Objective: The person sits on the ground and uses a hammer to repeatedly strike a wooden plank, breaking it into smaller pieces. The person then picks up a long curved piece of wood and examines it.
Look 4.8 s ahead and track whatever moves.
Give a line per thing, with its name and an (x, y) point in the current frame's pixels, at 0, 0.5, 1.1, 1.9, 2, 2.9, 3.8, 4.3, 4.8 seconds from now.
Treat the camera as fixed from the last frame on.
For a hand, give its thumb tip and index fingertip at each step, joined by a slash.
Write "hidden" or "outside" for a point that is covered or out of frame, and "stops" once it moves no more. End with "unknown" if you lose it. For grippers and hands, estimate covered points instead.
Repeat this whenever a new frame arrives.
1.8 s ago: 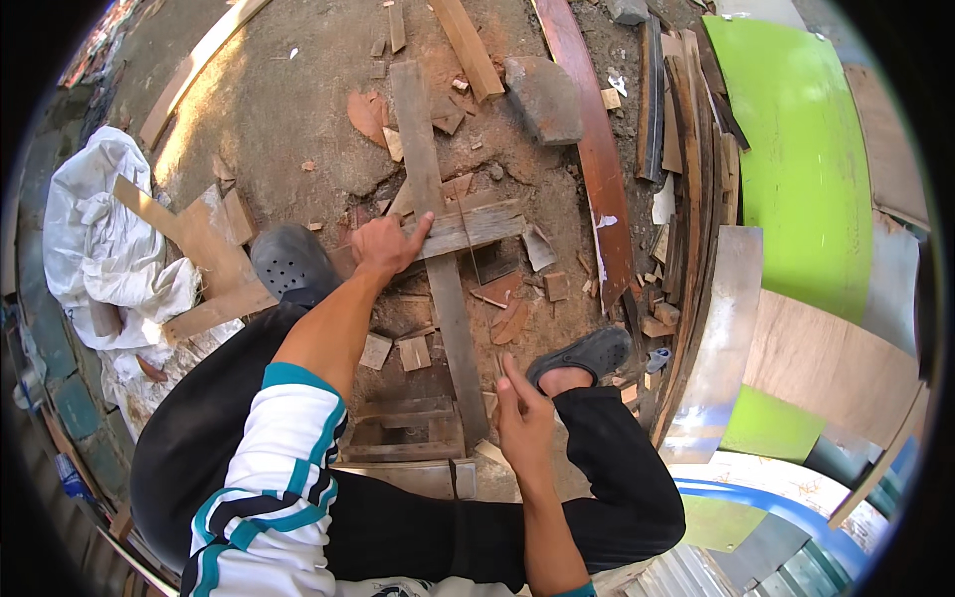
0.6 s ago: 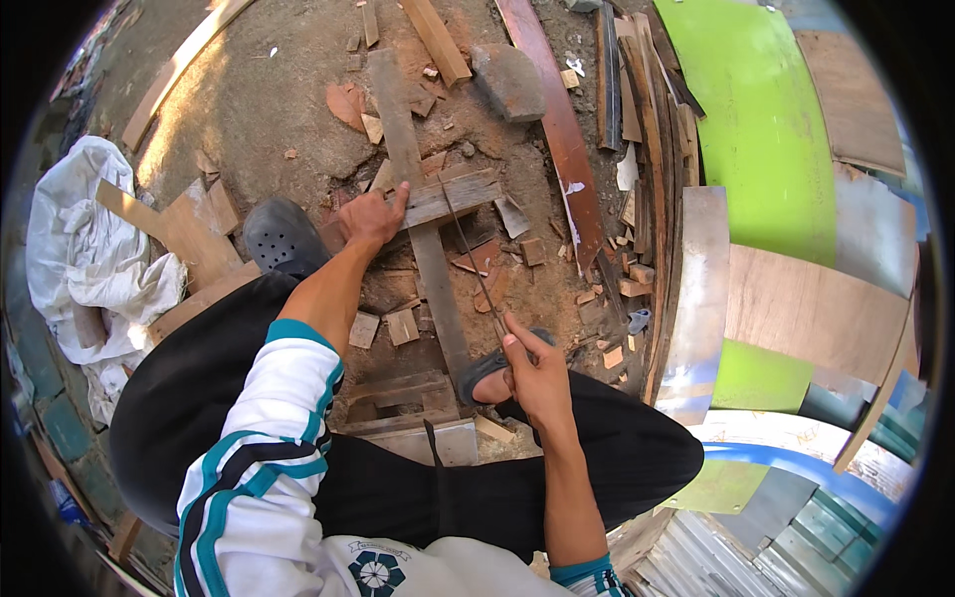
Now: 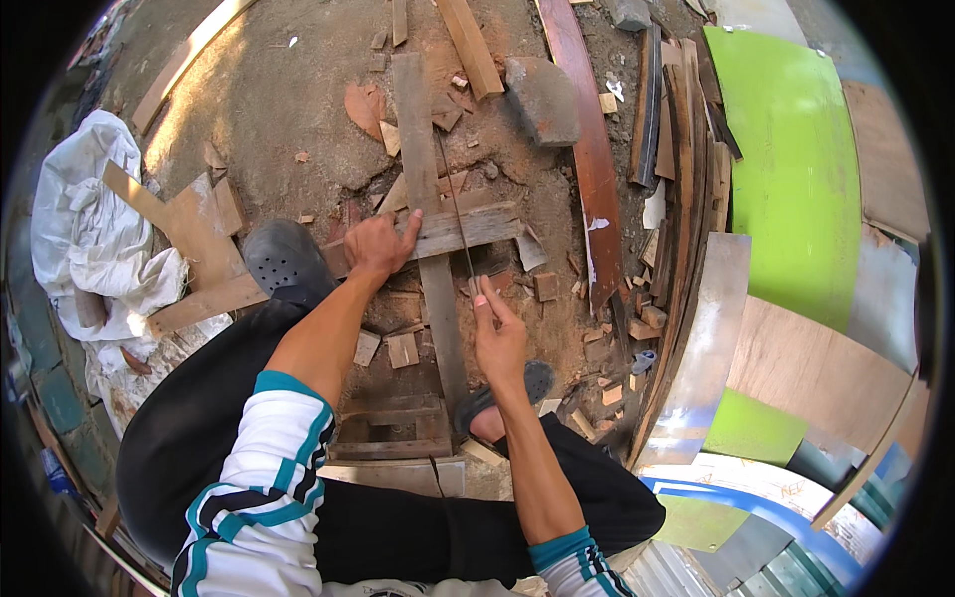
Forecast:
hand saw with wooden handle: (464, 242) (462, 258) (479, 321) (464, 258) (474, 290) (485, 330) (472, 301) (463, 247) (463, 256)
right hand: (480, 297)/(487, 277) (478, 311)/(485, 290) (498, 398)/(496, 382) (469, 321)/(484, 296) (474, 358)/(502, 323) (488, 432)/(500, 438) (470, 400)/(481, 401) (465, 315)/(472, 311) (461, 328)/(468, 323)

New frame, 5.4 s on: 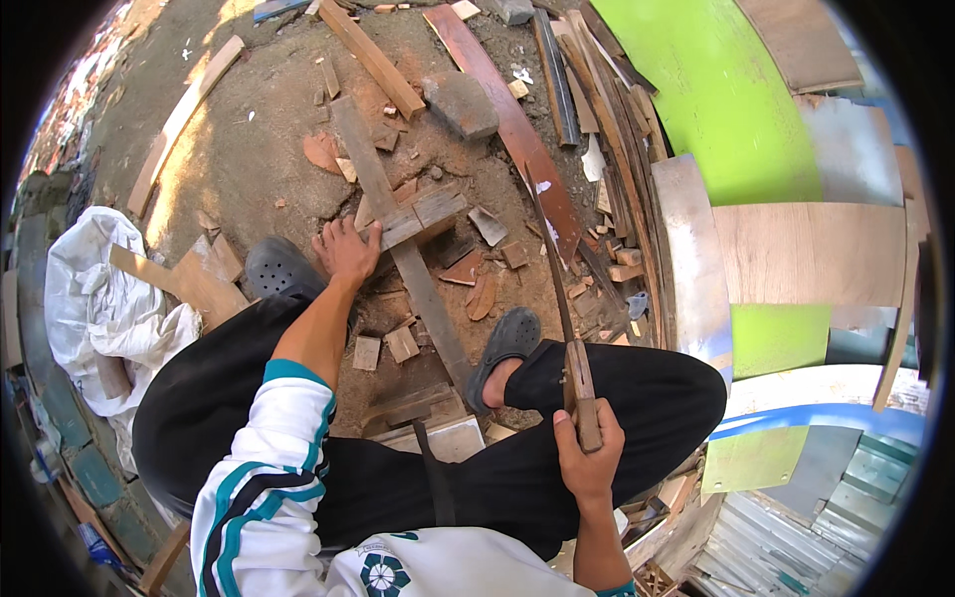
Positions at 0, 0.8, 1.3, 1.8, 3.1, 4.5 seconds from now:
hand saw with wooden handle: (564, 313) (408, 339) (481, 259) stops
claw hammer: hidden hidden hidden (585, 358) (532, 108) (550, 111)
long weathered wooden beam: (337, 257) (328, 260) (320, 256) (321, 260) (324, 273) (328, 263)
left hand: (380, 225)/(349, 215) (378, 239)/(347, 229) (365, 238)/(332, 219) (373, 250)/(323, 223) (386, 269)/(347, 228) (389, 275)/(344, 224)
right hand: (562, 413)/(575, 428) (424, 432)/(446, 436) (463, 317)/(478, 309) (589, 360)/(596, 355) (519, 111)/(528, 136) (517, 122)/(516, 140)

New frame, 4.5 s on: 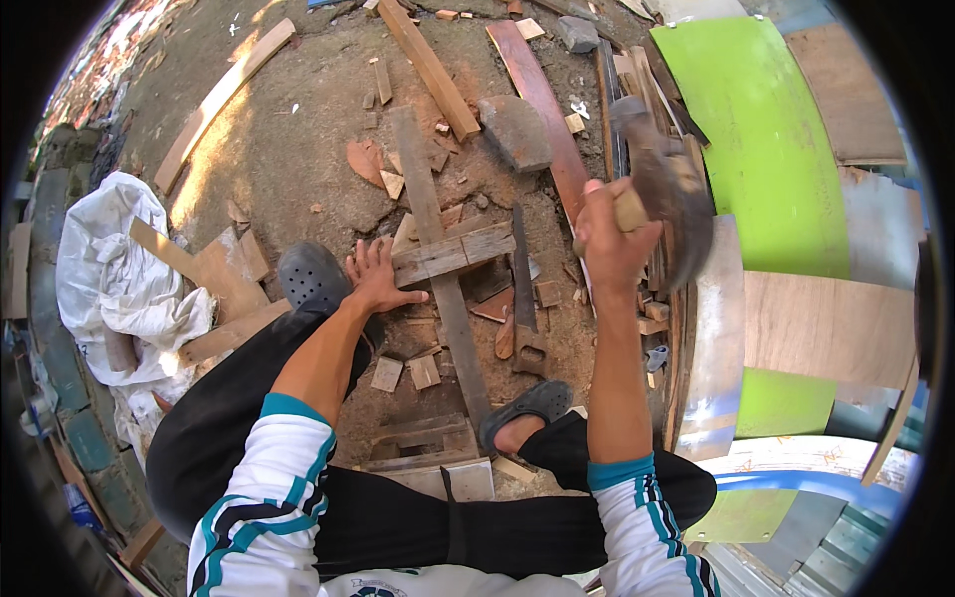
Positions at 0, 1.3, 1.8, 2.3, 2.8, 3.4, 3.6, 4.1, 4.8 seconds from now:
hand saw with wooden handle: (524, 296) (524, 296) (524, 296) (524, 296) (525, 300) (516, 307) (520, 310) (580, 312) (504, 342)
claw hammer: (645, 201) (559, 286) (603, 378) (611, 386) stops
left hand: (426, 301)/(386, 239) (428, 299)/(389, 236) (415, 291)/(381, 227) (410, 269)/(386, 249) (414, 264)/(388, 270) (419, 268)/(390, 227) (435, 274)/(411, 235) (440, 284)/(415, 243) (442, 271)/(421, 234)
right hand: (595, 186)/(590, 203) (536, 293)/(539, 296) (593, 381)/(597, 377) (545, 370)/(544, 360) (532, 374)/(534, 363) (504, 377)/(517, 356) (503, 379)/(519, 357) (609, 358)/(605, 370) (516, 392)/(519, 398)

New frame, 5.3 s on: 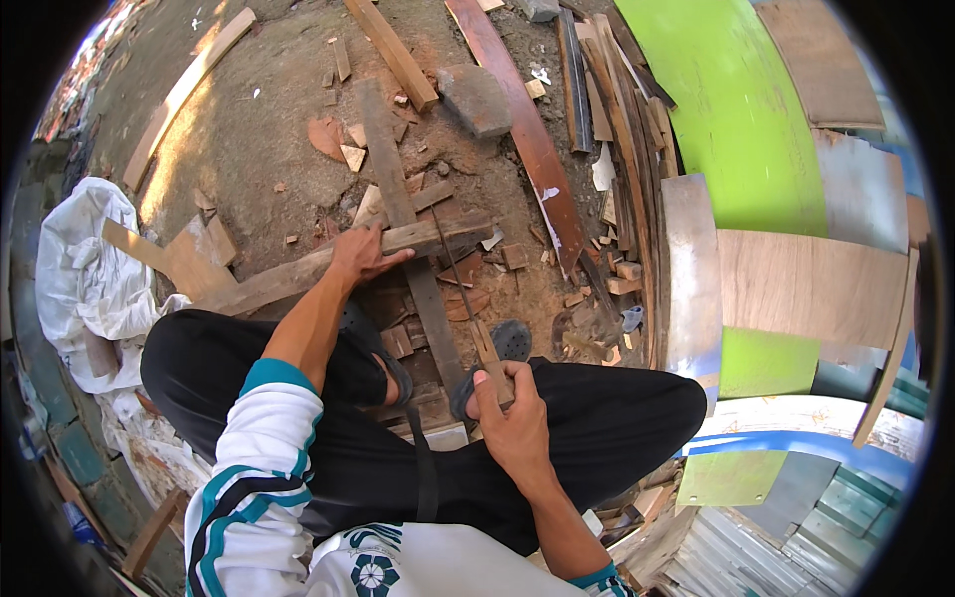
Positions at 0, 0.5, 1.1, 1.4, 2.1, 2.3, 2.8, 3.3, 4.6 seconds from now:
hand saw with wooden handle: (469, 310) (459, 296) (469, 290) (462, 279) (452, 259) (462, 289) (466, 279) (457, 311) (460, 319)
long weathered wooden beam: (334, 260) (331, 259) (323, 263) (326, 257) (332, 257) (332, 266) (336, 256) (336, 306) (352, 325)
left hand: (411, 252)/(374, 233) (411, 252)/(370, 217) (398, 244)/(362, 221) (403, 251)/(367, 224) (409, 247)/(371, 225) (412, 254)/(374, 229) (409, 264)/(374, 230) (397, 303)/(372, 268) (422, 290)/(390, 286)
right hand: (482, 375)/(498, 371) (475, 364)/(481, 331) (486, 346)/(492, 309) (478, 334)/(483, 299) (470, 310)/(476, 283) (477, 346)/(482, 316) (480, 321)/(486, 290) (471, 357)/(475, 333) (474, 374)/(484, 341)

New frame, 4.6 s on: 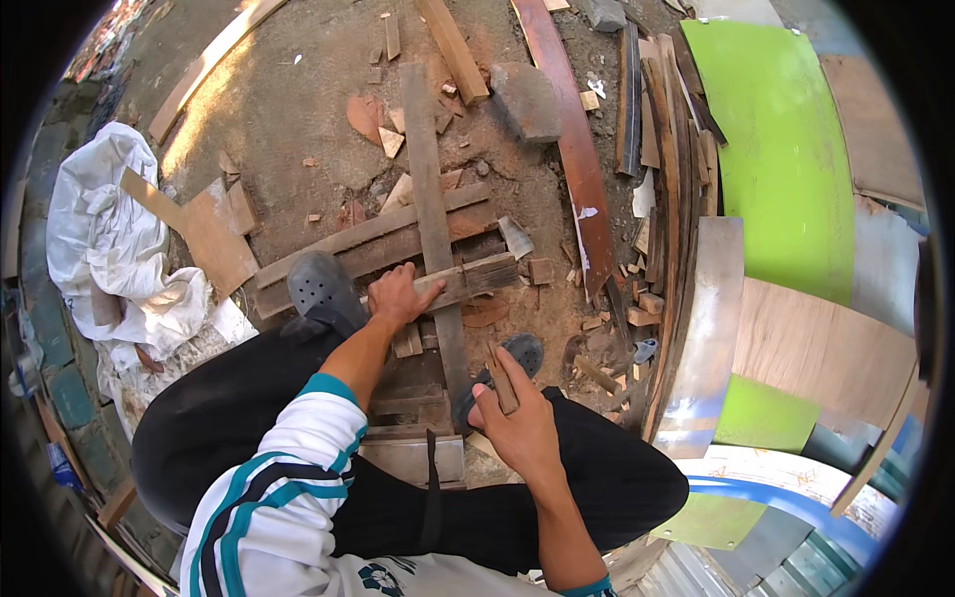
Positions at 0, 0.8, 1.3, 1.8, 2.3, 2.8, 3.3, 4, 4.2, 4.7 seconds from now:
hand saw with wooden handle: (482, 328) (485, 346) (491, 368) (482, 336) (495, 367) (498, 378) (489, 356) (495, 370) (504, 384) (487, 352)
left hand: (443, 284)/(410, 273) (442, 303)/(408, 263) (448, 306)/(407, 273) (443, 307)/(403, 275) stops
right hand: (486, 386)/(500, 351) (488, 390)/(499, 357) (502, 424)/(511, 391) (495, 396)/(503, 367) (501, 423)/(513, 387) (501, 445)/(515, 407) (499, 408)/(508, 377) (500, 421)/(510, 389) (514, 430)/(523, 401) (489, 418)/(504, 390)

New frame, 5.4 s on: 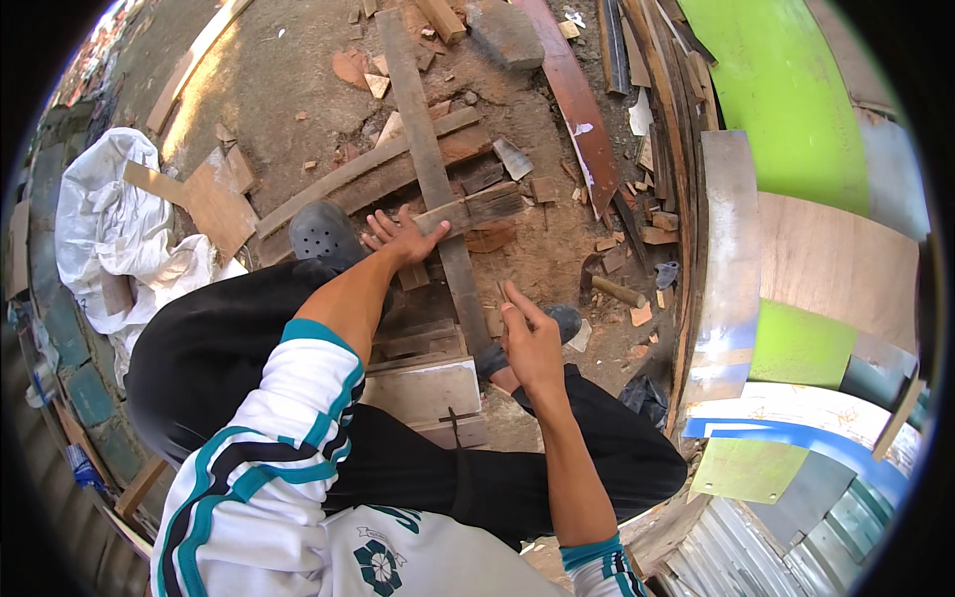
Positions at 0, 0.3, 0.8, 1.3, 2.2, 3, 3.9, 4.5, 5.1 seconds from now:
hand saw with wooden handle: (492, 269) (501, 295) (501, 290) (500, 293) (539, 200) (392, 169) (566, 189) (639, 178) (610, 193)
long weathered wooden beam: (373, 242) (379, 236) (378, 234) (365, 255) (332, 285) (311, 392) (329, 248) stops
cross-shaped wooden frame: (428, 157) (428, 157) (428, 157) (428, 157) (428, 157) (428, 157) (423, 152) (434, 180) (442, 210)
left hand: (450, 225)/(400, 208) (452, 235)/(403, 211) (451, 237)/(403, 210) (460, 240)/(413, 204) (424, 273)/(407, 225) (340, 297)/(328, 283) (394, 211)/(374, 151) (391, 232)/(393, 172) (402, 262)/(399, 203)
right hand: (509, 311)/(509, 291) (517, 338)/(518, 321) (513, 355)/(522, 329) (509, 365)/(532, 316) (583, 240)/(575, 193) (412, 176)/(414, 130) (587, 252)/(579, 206) (654, 260)/(657, 208) (628, 279)/(632, 223)

